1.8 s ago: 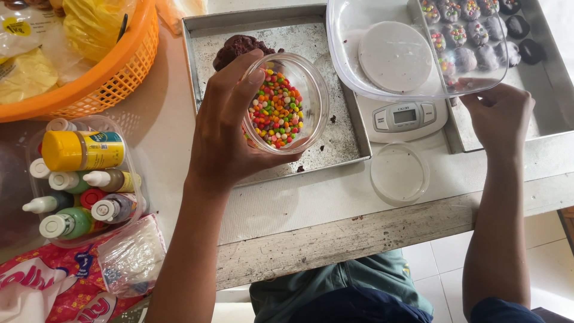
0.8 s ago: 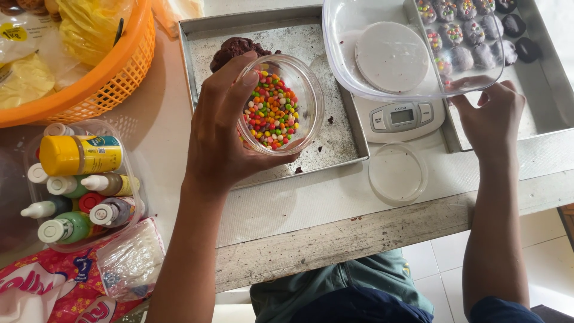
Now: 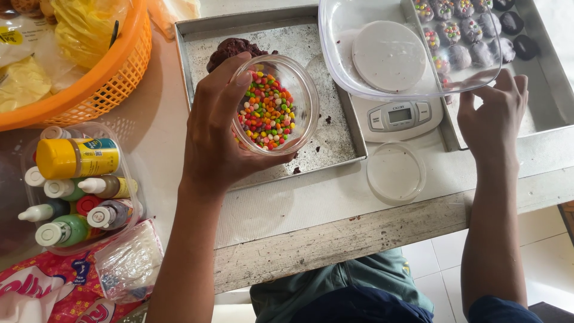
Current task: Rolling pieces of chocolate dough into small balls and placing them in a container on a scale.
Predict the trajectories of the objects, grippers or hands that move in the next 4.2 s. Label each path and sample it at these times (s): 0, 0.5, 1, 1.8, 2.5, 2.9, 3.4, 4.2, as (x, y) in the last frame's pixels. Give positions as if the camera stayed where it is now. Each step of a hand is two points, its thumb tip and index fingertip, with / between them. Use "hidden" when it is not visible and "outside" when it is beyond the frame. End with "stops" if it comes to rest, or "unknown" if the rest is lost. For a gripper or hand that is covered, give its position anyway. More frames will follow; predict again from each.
right hand: (469, 88)/(463, 87) (481, 95)/(464, 88) (488, 98)/(466, 87) (484, 100)/(469, 87) (482, 93)/(460, 81) (474, 101)/(457, 90) (443, 97)/(448, 92) (450, 112)/(447, 105)

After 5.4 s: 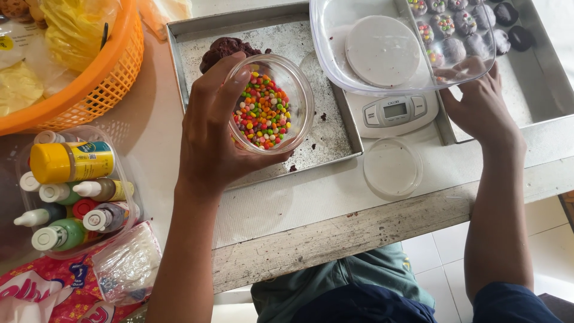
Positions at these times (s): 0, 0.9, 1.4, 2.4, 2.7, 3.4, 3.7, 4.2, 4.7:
right hand: (443, 89)/(434, 75) (433, 81)/(433, 71) (436, 86)/(433, 74) (444, 105)/(440, 93) (450, 119)/(445, 113) (461, 138)/(456, 142) (468, 119)/(462, 118) (297, 124)/(268, 112) (283, 119)/(286, 134)

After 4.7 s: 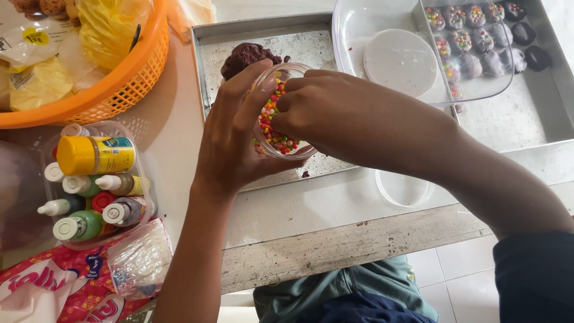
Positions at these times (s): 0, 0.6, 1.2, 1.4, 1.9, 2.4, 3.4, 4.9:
left hand: (313, 153)/(271, 85) (313, 152)/(271, 86) (316, 158)/(281, 90) (317, 156)/(282, 91) (320, 146)/(281, 91) (317, 149)/(275, 83) stops
right hand: (305, 125)/(307, 140) (291, 140)/(304, 150) (301, 145)/(302, 159) (301, 143)/(307, 156) (304, 134)/(307, 131) (515, 124)/(514, 124) (461, 106)/(469, 97) (460, 106)/(466, 103)

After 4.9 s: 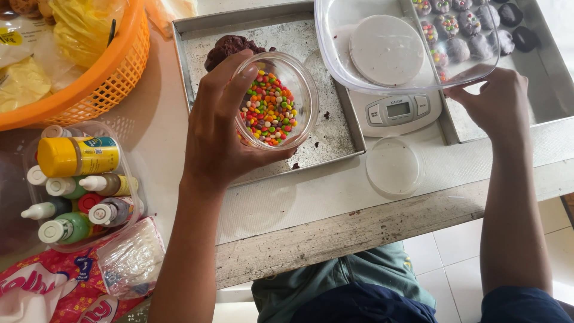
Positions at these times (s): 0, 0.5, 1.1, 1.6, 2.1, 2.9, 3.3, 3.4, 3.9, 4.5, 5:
right hand: (449, 89)/(454, 85) (453, 75)/(454, 72) (472, 85)/(454, 81) (471, 90)/(468, 84) (451, 88)/(457, 93) (445, 87)/(444, 82) (442, 84)/(454, 71) (441, 83)/(455, 71) (453, 92)/(461, 75) (470, 80)/(460, 77) (471, 86)/(448, 81)

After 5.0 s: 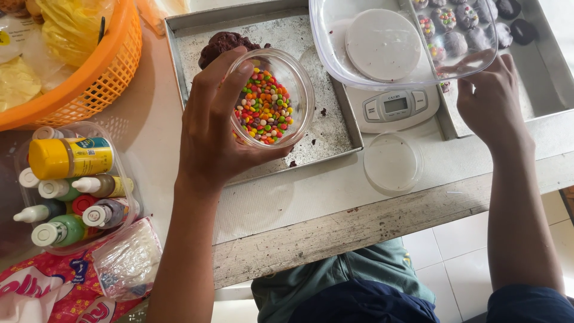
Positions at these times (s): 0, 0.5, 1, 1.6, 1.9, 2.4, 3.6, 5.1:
clear jar of colorful sprinkles: (270, 100) (270, 99) (270, 100) (258, 95) (216, 78) (133, 63) (134, 116) (118, 120)
round translucent plastic lid: (394, 161) (394, 161) (394, 161) (394, 161) (394, 161) (394, 161) (394, 161) (256, 182)
left hand: (302, 135)/(248, 72) (301, 134)/(246, 70) (303, 131)/(246, 70) (293, 128)/(223, 67) (262, 103)/(154, 50) (185, 62)/(57, 25) (182, 113)/(77, 110) (307, 227)/(250, 133)
right hand: (468, 81)/(445, 76) (477, 95)/(446, 81) (482, 92)/(447, 80) (506, 109)/(493, 110) (461, 80)/(439, 78) (439, 109)/(423, 103) (432, 146)/(419, 137) (292, 230)/(300, 123)

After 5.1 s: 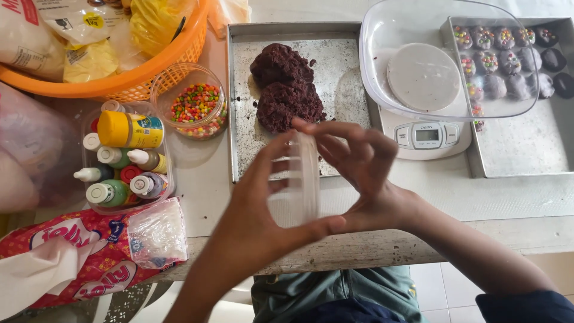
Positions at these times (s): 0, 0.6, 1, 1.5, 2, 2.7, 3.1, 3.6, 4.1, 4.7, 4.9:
round translucent plastic lid: (294, 179) (188, 98) (190, 99) (191, 101) (187, 101) stops
small piece of chocolate dough: hidden hidden hidden hidden hidden hidden hidden hidden (307, 114) (274, 112) (256, 108)
left hand: (339, 228)/(297, 135) (235, 120)/(160, 72) (233, 121)/(173, 73) (236, 130)/(178, 80) (226, 133)/(175, 99) (228, 65)/(238, 53) (242, 74)/(255, 65) (247, 92)/(265, 81) (264, 97)/(266, 78) (269, 69)/(295, 61) (248, 69)/(265, 52)
right hand: (323, 228)/(355, 130) (330, 190)/(383, 105) (316, 176)/(327, 118) (301, 147)/(300, 108) (284, 144)/(280, 101) (276, 124)/(277, 112) (282, 130)/(283, 122) (290, 128)/(284, 116) (305, 119)/(300, 110) (303, 102)/(283, 87) (343, 88)/(317, 66)

